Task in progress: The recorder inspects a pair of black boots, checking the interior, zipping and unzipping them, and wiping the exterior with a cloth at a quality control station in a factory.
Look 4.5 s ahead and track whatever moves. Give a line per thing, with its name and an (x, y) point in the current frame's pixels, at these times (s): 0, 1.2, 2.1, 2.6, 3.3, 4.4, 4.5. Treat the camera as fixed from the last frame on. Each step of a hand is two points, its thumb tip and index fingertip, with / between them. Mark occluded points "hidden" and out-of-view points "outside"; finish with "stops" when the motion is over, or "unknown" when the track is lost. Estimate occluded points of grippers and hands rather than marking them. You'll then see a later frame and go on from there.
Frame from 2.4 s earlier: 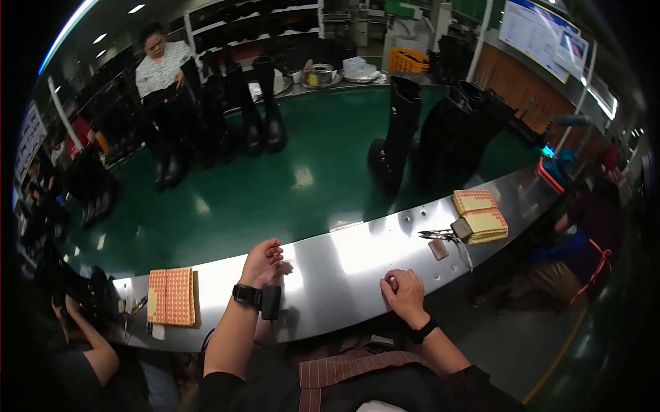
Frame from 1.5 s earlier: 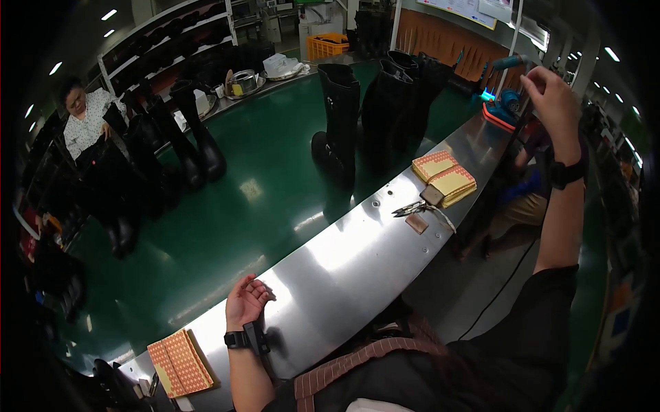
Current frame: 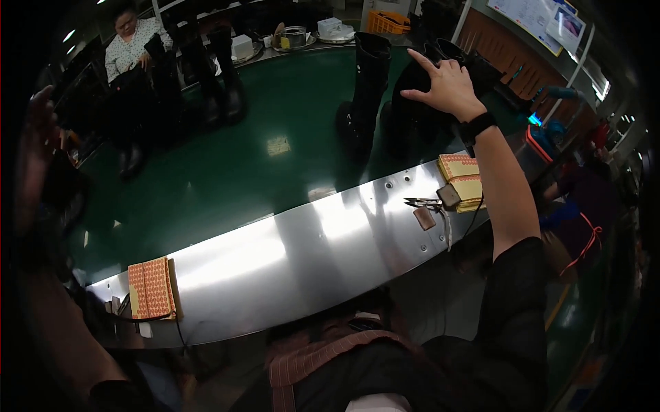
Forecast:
black quilted tall boot: (363, 98) (294, 163) (270, 187) (265, 187) (251, 284) (282, 271) (272, 284)
black quilted tall boot: (409, 113) (353, 197) (381, 173) (411, 168) (411, 184) stops
right hand: (406, 91)/(412, 49) (348, 224)/(326, 146) (425, 174)/(453, 152) (381, 249)/(370, 227) (295, 319)/(274, 210) (324, 271)/(296, 272) (321, 280)/(292, 289)

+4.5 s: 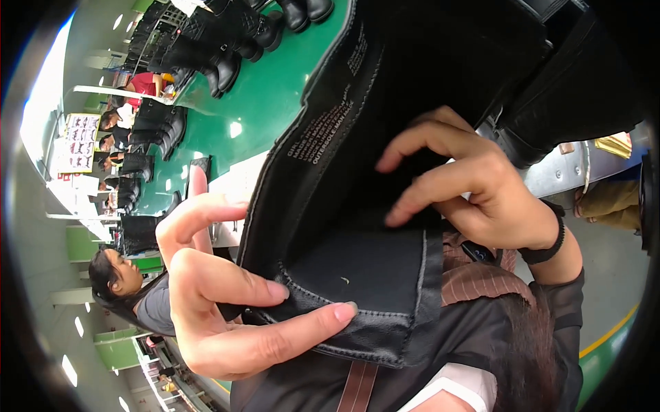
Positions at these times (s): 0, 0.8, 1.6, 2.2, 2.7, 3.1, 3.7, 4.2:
black quilted tall boot: (361, 185) (348, 159) (340, 126) (339, 112) (335, 125) (323, 116) (293, 110) (272, 120)
black quilted tall boot: (572, 93) (572, 93) (572, 93) (572, 93) (572, 93) (572, 93) (567, 65) (574, 103)
left hand: (315, 318)/(334, 323) (291, 255)/(270, 265) (413, 213)/(406, 197) (409, 197)/(402, 178) (425, 192)/(424, 175) (388, 173)/(381, 168) (355, 176)/(340, 160) (513, 88)/(488, 41)
right hand: (436, 188)/(395, 195) (506, 187)/(529, 210) (431, 178)/(438, 174) (423, 177)/(426, 195) (403, 188)/(405, 228) (326, 257)/(370, 288) unknown

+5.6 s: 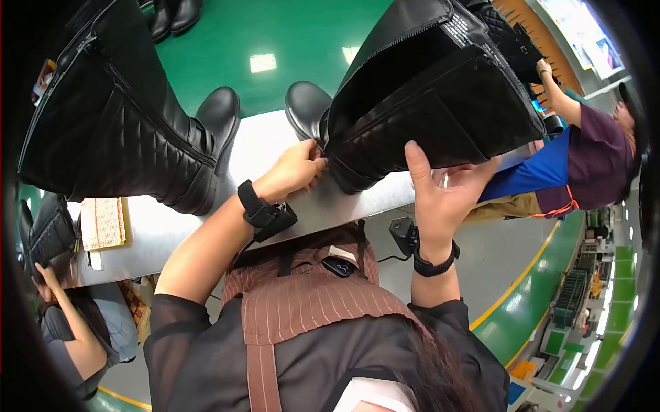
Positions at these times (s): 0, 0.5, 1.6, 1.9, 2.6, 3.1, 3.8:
black quilted tall boot: (418, 108) (420, 104) (413, 95) (409, 107) (405, 103) (400, 103) (378, 102)
left hand: (325, 161)/(318, 163) (325, 160)/(320, 173) (391, 75)/(390, 6) (403, 91)/(407, 56) (400, 97)/(384, 85) (410, 75)/(392, 117) (284, 197)/(276, 209)
right hand: (414, 155)/(474, 135) (350, 196)/(360, 158) (342, 184)/(347, 163) (345, 188)/(352, 165) (340, 186)/(351, 163) (340, 184)/(349, 164) (338, 191)/(347, 155)

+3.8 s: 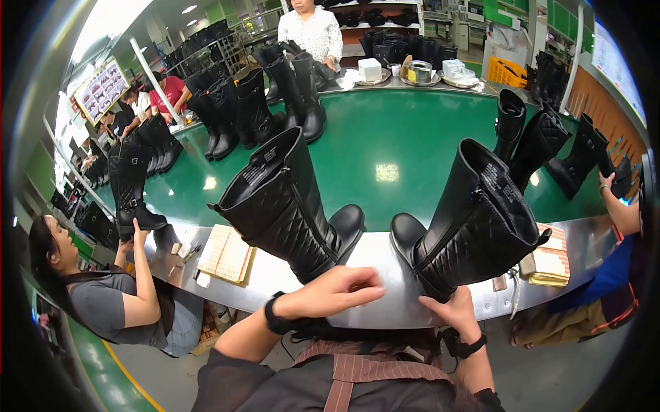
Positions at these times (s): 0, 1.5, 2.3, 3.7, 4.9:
black quilted tall boot: (289, 216) (299, 218) (287, 228) (311, 239) (290, 234)
black quilted tall boot: (469, 232) (489, 245) (487, 261) (477, 255) (481, 263)
left hand: (382, 290)/(374, 298) (334, 281)/(328, 262) (331, 284)/(327, 270) (358, 271)/(375, 254) (339, 288)/(352, 271)
right hand: (424, 301)/(438, 274) (430, 297)/(449, 279) (424, 302)/(438, 287) (451, 277)/(433, 263) (423, 295)/(415, 276)

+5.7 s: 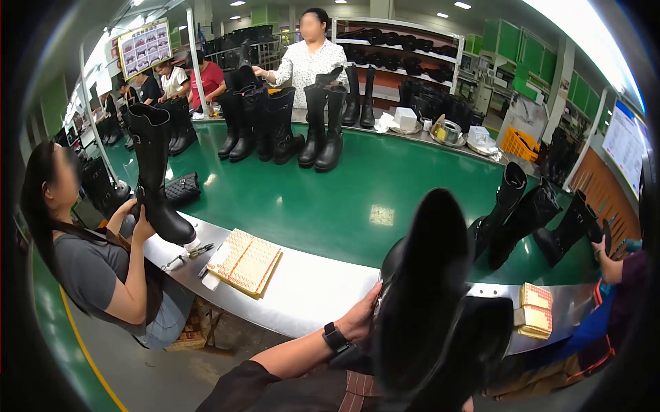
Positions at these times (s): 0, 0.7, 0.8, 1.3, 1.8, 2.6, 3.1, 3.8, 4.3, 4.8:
black quilted tall boot: (418, 288) (424, 220) (421, 214) (428, 239) (432, 241) (422, 205) (425, 220) (404, 236) (459, 294) (482, 281)
black quilted tall boot: (469, 355) (469, 241) (463, 233) (468, 255) (467, 254) (489, 219) (484, 237) (447, 256) (411, 349) (474, 319)
left hand: (378, 284)/(403, 287) (371, 271)/(399, 272) (365, 263)/(396, 264) (366, 270)/(397, 271) (372, 271)/(399, 270) (356, 270)/(377, 266) (359, 269)/(381, 265) (383, 279)/(404, 267) (398, 293)/(418, 298) (376, 251)/(398, 256)
right hand: (455, 310)/(447, 291) (463, 301)/(440, 291) (467, 298)/(443, 287) (461, 298)/(436, 289) (459, 295)/(433, 287) (469, 306)/(451, 292) (472, 306)/(456, 291) (436, 311)/(451, 289) (382, 314)/(387, 277) (468, 309)/(470, 298)

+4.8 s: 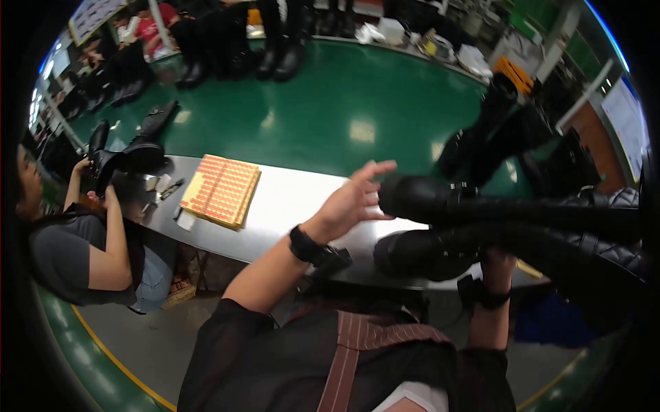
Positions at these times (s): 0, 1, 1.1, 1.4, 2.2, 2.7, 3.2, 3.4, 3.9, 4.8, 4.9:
black quilted tall boot: (500, 204) (444, 151) (443, 147) (484, 156) (450, 185) (461, 74) (381, 45) stops
black quilted tall boot: (516, 252) (503, 175) (502, 170) (429, 143) (442, 125) (355, 134) (356, 39) (345, 39) stops
left hand: (372, 161)/(396, 168) (397, 214)/(382, 165) (401, 224)/(388, 179) (401, 243)/(421, 222) (403, 223)/(390, 188) (379, 110)/(362, 93) (375, 79)/(356, 62) (367, 89)/(355, 64) (398, 154)/(384, 142) (327, 211)/(328, 216) (317, 213)/(320, 216)
right hand: (475, 235)/(477, 223) (491, 195)/(491, 183) (488, 191)/(490, 179) (429, 247)/(438, 223) (398, 287)/(406, 252) (442, 267)/(446, 262) (441, 277)/(444, 274) (441, 275)/(445, 273) (440, 268)/(442, 270) (437, 263)/(440, 263) (437, 263)/(439, 264)

